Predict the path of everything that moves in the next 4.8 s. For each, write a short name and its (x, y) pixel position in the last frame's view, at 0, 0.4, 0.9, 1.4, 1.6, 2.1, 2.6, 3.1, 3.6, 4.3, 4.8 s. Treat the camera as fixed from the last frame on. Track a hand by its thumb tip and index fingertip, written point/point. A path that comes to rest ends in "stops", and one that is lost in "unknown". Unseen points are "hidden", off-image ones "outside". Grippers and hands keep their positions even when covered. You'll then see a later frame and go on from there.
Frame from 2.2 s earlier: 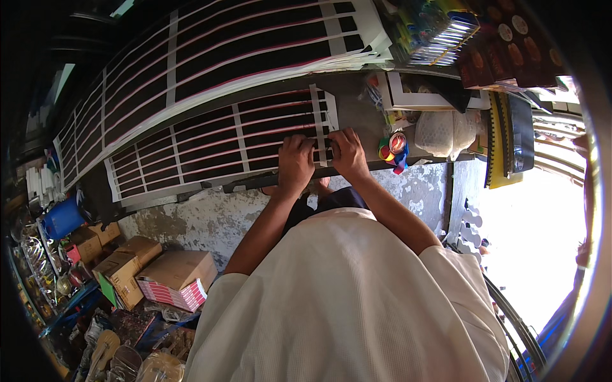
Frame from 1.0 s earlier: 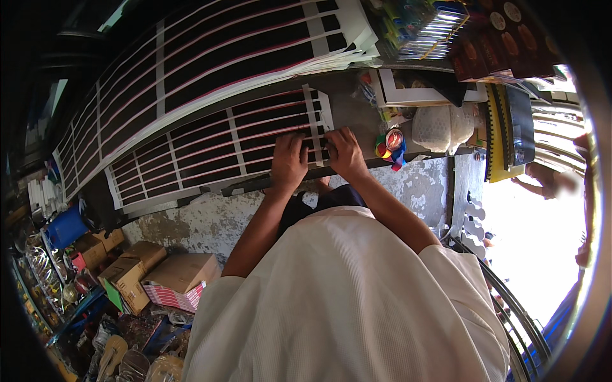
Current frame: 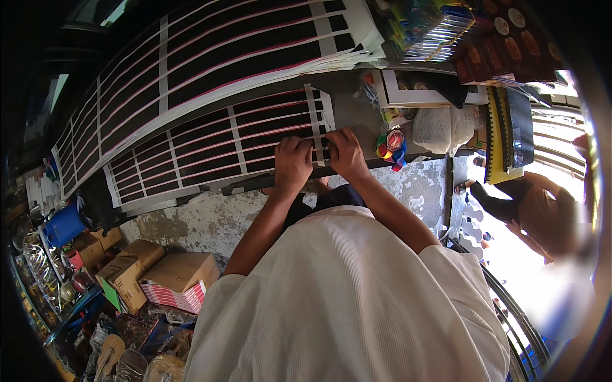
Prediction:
left hand: (310, 150)/(309, 143) (316, 149)/(317, 143) (317, 148)/(317, 139) (319, 146)/(319, 140) (315, 146)/(314, 138) (237, 163)/(230, 153) (275, 168)/(267, 152) (278, 154)/(272, 135) (243, 157)/(236, 143) (244, 157)/(239, 143) (267, 159)/(264, 146)
right hand: (335, 146)/(329, 136) (334, 146)/(330, 137) (335, 146)/(330, 139) (335, 146)/(330, 139) (335, 147)/(330, 139) (339, 146)/(335, 142) (335, 146)/(332, 141) (329, 135)/(329, 127) (325, 132)/(326, 124) (330, 125)/(333, 114) (329, 126)/(332, 116)

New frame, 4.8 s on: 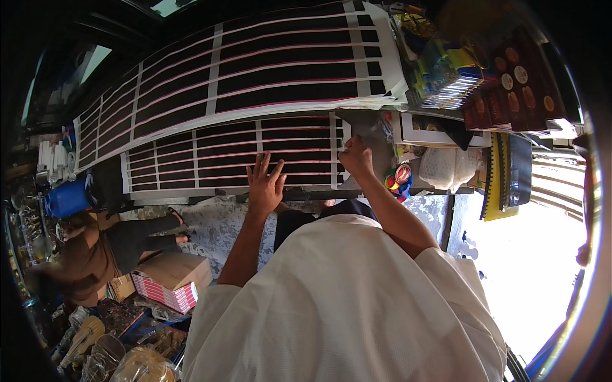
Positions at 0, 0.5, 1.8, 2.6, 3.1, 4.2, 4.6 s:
left hand: (284, 176)/(283, 163) (295, 179)/(288, 163) (325, 173)/(320, 160) (330, 160)/(331, 156) stops

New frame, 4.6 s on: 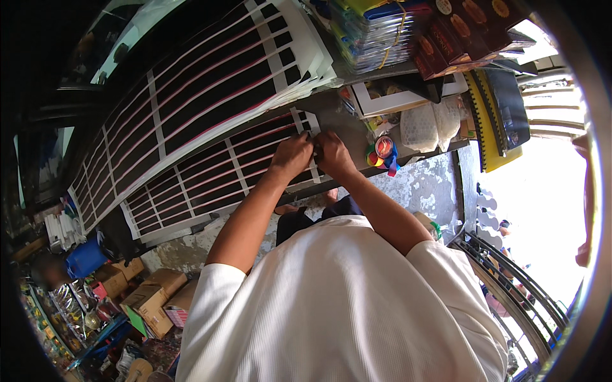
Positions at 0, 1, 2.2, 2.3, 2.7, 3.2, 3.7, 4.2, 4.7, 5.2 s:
left hand: (309, 155)/(307, 146) (289, 153)/(285, 145) (246, 173)/(236, 161) (246, 173)/(236, 161) (245, 174)/(235, 162) (290, 156)/(287, 143) (294, 148)/(296, 138) (294, 148)/(296, 138) (302, 146)/(305, 138) (302, 144)/(306, 137)
right hand: (321, 151)/(316, 142) (319, 146)/(318, 139) (313, 136)/(316, 134) (314, 137)/(316, 134) (315, 137)/(312, 130) (316, 138)/(312, 131) (320, 141)/(312, 131) stops

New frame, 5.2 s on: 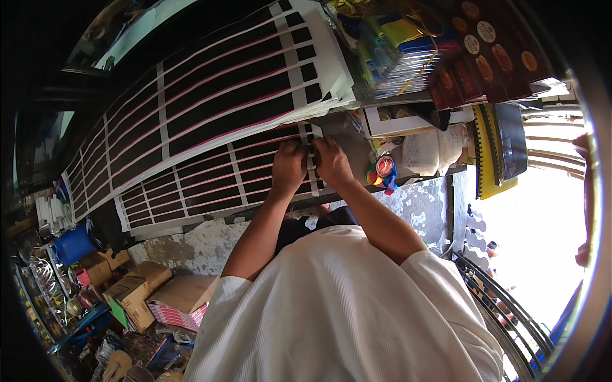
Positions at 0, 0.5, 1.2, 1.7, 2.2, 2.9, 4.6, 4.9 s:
left hand: (304, 155)/(308, 148) (305, 159)/(308, 153) (303, 154)/(303, 150) (307, 151)/(308, 144) (300, 154)/(297, 147) (238, 172)/(227, 157) (266, 171)/(262, 157) (288, 163)/(283, 149)
right hand: (320, 156)/(315, 143) (320, 153)/(315, 142) (319, 154)/(316, 142) (320, 153)/(316, 142) (321, 150)/(317, 141) (314, 136)/(315, 130) stops

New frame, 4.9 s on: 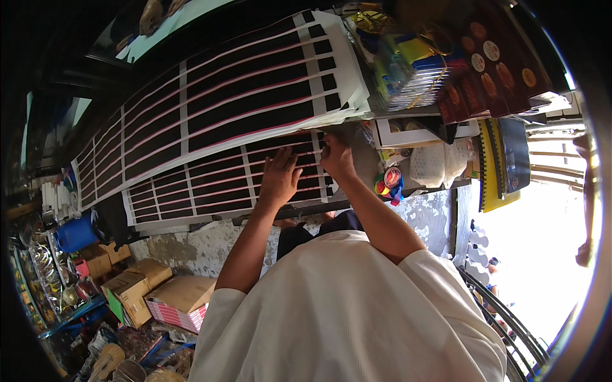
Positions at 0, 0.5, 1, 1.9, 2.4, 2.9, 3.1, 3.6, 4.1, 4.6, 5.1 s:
left hand: (299, 170)/(295, 156) (305, 153)/(310, 147) (313, 149)/(315, 145) (315, 147)/(316, 139) (302, 167)/(297, 153) (304, 169)/(299, 153) (303, 169)/(298, 153) (302, 167)/(299, 152) (257, 161)/(246, 142) (277, 164)/(266, 145) (305, 171)/(301, 154)
right hand: (326, 146)/(324, 138) (326, 150)/(324, 139) (319, 148)/(324, 138) (316, 144)/(323, 132) (321, 139)/(322, 128) (322, 135)/(325, 132) (321, 132)/(324, 129) (323, 129)/(324, 125) (327, 136)/(326, 129) (328, 144)/(332, 135) (320, 152)/(315, 148)

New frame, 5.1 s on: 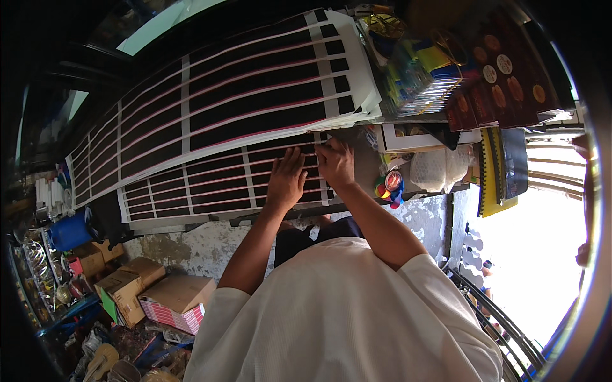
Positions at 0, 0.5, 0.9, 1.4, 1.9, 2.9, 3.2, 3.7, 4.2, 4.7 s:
left hand: (305, 172)/(301, 155) (304, 172)/(302, 155) (260, 161)/(245, 144) (260, 163)/(243, 144) (259, 163)/(245, 145) (259, 163)/(245, 145) (273, 166)/(275, 140) (299, 162)/(307, 140) stops
right hand: (321, 153)/(316, 149) (325, 149)/(323, 143) (326, 138)/(327, 132) (327, 137)/(325, 129) (325, 137)/(325, 131) (325, 135)/(327, 129) (326, 134)/(328, 128) (327, 138)/(327, 126) (324, 141)/(323, 130) (319, 141)/(317, 132)

